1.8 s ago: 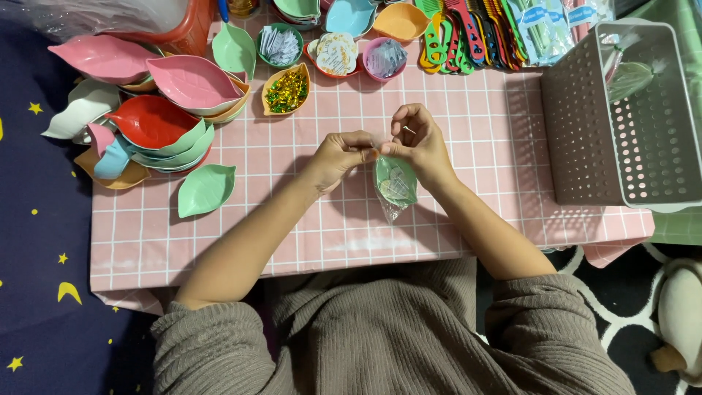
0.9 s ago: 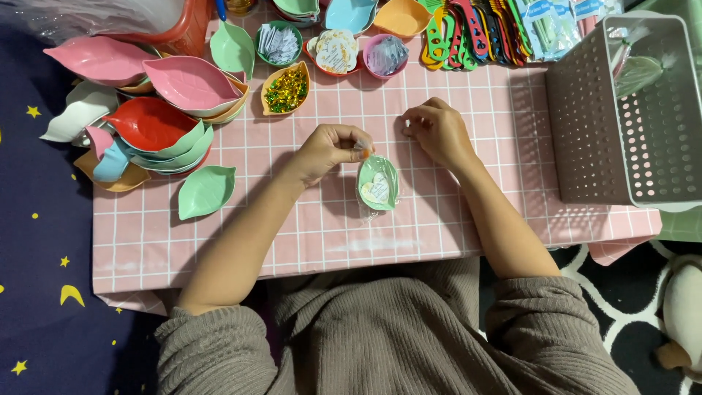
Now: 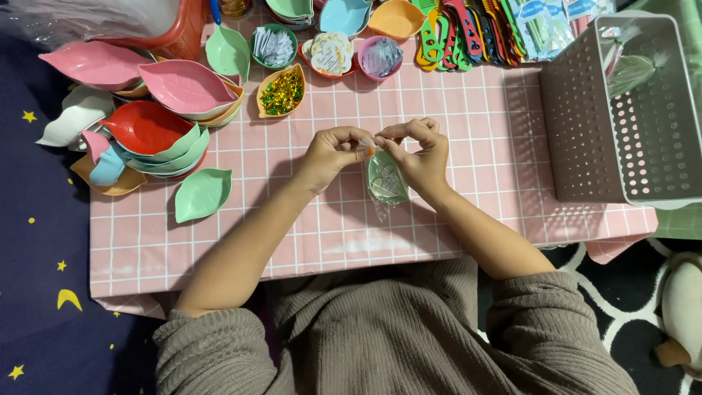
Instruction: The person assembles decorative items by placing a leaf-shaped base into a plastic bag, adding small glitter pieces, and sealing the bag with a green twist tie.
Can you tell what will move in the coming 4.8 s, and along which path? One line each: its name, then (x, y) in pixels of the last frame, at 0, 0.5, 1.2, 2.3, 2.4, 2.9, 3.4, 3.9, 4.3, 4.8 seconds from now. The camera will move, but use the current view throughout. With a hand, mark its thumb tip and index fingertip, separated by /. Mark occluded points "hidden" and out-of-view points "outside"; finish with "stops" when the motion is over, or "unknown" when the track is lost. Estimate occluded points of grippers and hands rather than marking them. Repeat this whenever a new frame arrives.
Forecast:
green leaf dish in clear plastic bag: (386, 178) (385, 178) (383, 181) (376, 175) (376, 175) (373, 180) (367, 187) (373, 180) (375, 185) (366, 182)
small gold twist tie: (374, 138) (375, 140) hidden (370, 145) (371, 146) (375, 147) (372, 154) (375, 145) (375, 154) (374, 146)
left hand: (379, 150)/(375, 141) (382, 148)/(378, 137) (385, 156)/(384, 145) (378, 144)/(370, 129) (379, 145)/(371, 131) (378, 145)/(372, 135) (376, 147)/(360, 134) (376, 147)/(367, 134) (377, 155)/(366, 139) (376, 147)/(363, 140)
right hand: (375, 139)/(382, 136) (377, 137)/(386, 136) (380, 137)/(386, 141) (374, 144)/(379, 139) (372, 147)/(378, 138) (374, 150)/(376, 147) (366, 156)/(365, 147) (375, 147)/(374, 141) (369, 155)/(364, 139) (373, 147)/(376, 146)

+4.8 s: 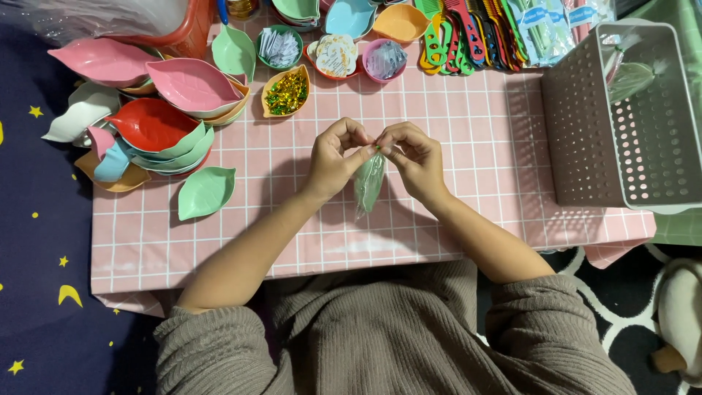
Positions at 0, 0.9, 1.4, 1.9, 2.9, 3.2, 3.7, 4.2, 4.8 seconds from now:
green leaf dish in clear plastic bag: (369, 182) (371, 182) (365, 184) (375, 178) (381, 178) (383, 178) (375, 181) (368, 189) (369, 188)
left hand: (379, 147)/(367, 140) (375, 148)/(363, 129) (381, 152)/(374, 135) (385, 152)/(387, 144) (391, 159)/(394, 138) (388, 160)/(390, 138) (389, 159)/(384, 143) (384, 152)/(381, 146) (381, 156)/(381, 152)
right hand: (377, 147)/(380, 147) (376, 148)/(382, 151) (375, 158)/(383, 159) (389, 143)/(396, 148) (391, 142)/(398, 147) (387, 142)/(394, 142) (376, 147)/(378, 138) (381, 141)/(386, 148) (388, 138)/(389, 150)

